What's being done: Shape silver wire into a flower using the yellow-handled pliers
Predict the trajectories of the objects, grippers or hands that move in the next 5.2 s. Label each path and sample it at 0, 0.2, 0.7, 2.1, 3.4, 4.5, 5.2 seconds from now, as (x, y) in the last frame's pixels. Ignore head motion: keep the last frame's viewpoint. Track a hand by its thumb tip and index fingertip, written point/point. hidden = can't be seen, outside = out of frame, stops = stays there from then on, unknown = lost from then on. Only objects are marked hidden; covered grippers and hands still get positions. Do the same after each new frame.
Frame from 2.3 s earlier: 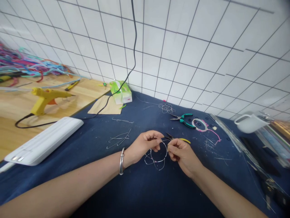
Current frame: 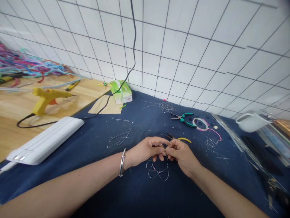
silver wire flower: (158, 165) (158, 165) (158, 164) (154, 147) (157, 151) stops
yellow-handled pliers: (177, 139) (177, 139) (177, 139) (177, 139) (172, 141) stops
left hand: (166, 150)/(171, 144) (166, 149)/(170, 146) (166, 147)/(168, 147) (156, 130)/(156, 128) (158, 134)/(158, 132) (158, 135)/(158, 134) (160, 138)/(158, 136)
right hand: (167, 149)/(169, 148) (167, 149)/(171, 151) (167, 149)/(170, 151) (173, 144)/(175, 137) stops

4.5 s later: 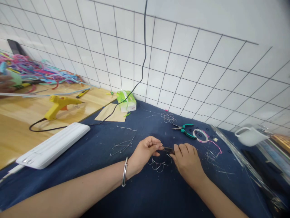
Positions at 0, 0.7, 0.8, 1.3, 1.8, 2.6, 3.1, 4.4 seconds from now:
yellow-handled pliers: (174, 151) (173, 152) (173, 152) (172, 151) (172, 152) (173, 153) (174, 157) (178, 166)
left hand: (161, 145)/(160, 143) (162, 147)/(160, 145) (162, 147)/(160, 146) (161, 147)/(159, 146) (161, 147)/(158, 146) (163, 147)/(160, 148) (163, 147)/(161, 148) (164, 154)/(165, 157)
right hand: (174, 155)/(174, 146) (173, 156)/(174, 147) (173, 156)/(174, 147) (174, 156)/(173, 145) (175, 156)/(172, 146) (175, 156)/(173, 148) (170, 158)/(171, 159) (175, 166)/(173, 176)

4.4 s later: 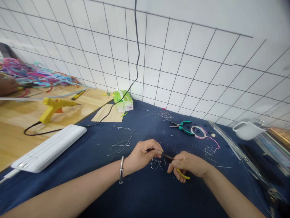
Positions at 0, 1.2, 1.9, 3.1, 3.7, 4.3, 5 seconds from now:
silver wire flower: (157, 161) (158, 162) (158, 162) (161, 164) (161, 162) (162, 164) (164, 159)
yellow-handled pliers: (174, 162) (172, 153) (172, 153) (175, 148) (177, 148) stops
left hand: (161, 151)/(161, 154) (160, 148)/(158, 148) (161, 147)/(158, 148) (160, 149)/(158, 149) (162, 152)/(160, 152) (164, 159)/(162, 157) (161, 149)/(159, 150)
right hand: (172, 163)/(170, 172) (171, 158)/(172, 147) (172, 157)/(172, 146) (173, 150)/(174, 146) (166, 162)/(165, 165) (168, 160)/(167, 165) (174, 155)/(169, 153)

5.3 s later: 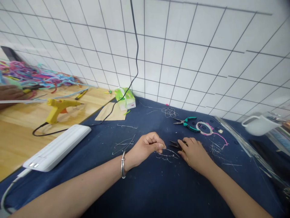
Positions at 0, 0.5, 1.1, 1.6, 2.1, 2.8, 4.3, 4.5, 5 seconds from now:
silver wire flower: (167, 154) (166, 151) (166, 151) (167, 152) (167, 151) (168, 149) stops
yellow-handled pliers: (180, 146) (186, 142) (179, 153) (178, 153) stops
right hand: (180, 151)/(179, 142) (183, 145)/(183, 143) (178, 158)/(179, 151) (178, 158)/(178, 151) (179, 157)/(179, 152) (180, 157)/(180, 149) (180, 155)/(180, 150) (183, 155)/(182, 146) (183, 156)/(181, 147)

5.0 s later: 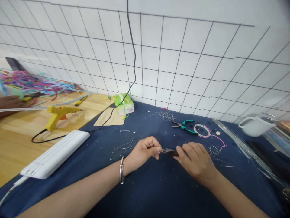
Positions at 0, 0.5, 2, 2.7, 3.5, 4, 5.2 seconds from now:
silver wire flower: (165, 151) (165, 152) (162, 149) (162, 149) (163, 144) (159, 142) (159, 147)
left hand: (161, 148)/(160, 149) (161, 150)/(160, 151) (158, 147)/(159, 150) (158, 149)/(160, 151) (157, 152)/(161, 153) (158, 154)/(163, 157) (157, 144)/(157, 146)

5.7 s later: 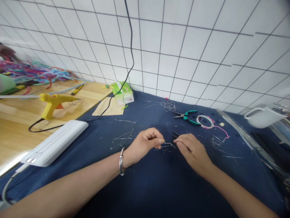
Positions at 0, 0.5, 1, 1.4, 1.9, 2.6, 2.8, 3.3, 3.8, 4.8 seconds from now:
silver wire flower: (166, 147) (167, 153) (166, 153) (160, 164) (168, 176) (167, 195) (165, 182) (164, 173) (165, 169) (163, 169)
left hand: (164, 141)/(162, 141) (166, 149)/(166, 151) (165, 146)/(165, 148) (165, 147)/(167, 145) (169, 161)/(171, 160) (174, 174)/(175, 174) (170, 162)/(173, 166) (168, 155)/(171, 159) (171, 156)/(170, 155) (169, 155)/(168, 159)
right hand: (179, 144)/(174, 143) (173, 153)/(170, 154) (174, 153)/(171, 157) (167, 161)/(166, 162) (178, 167)/(175, 171) (183, 175)/(180, 178) (187, 172)/(183, 172) (183, 162)/(180, 165) (176, 150)/(174, 154) (174, 156)/(173, 160)

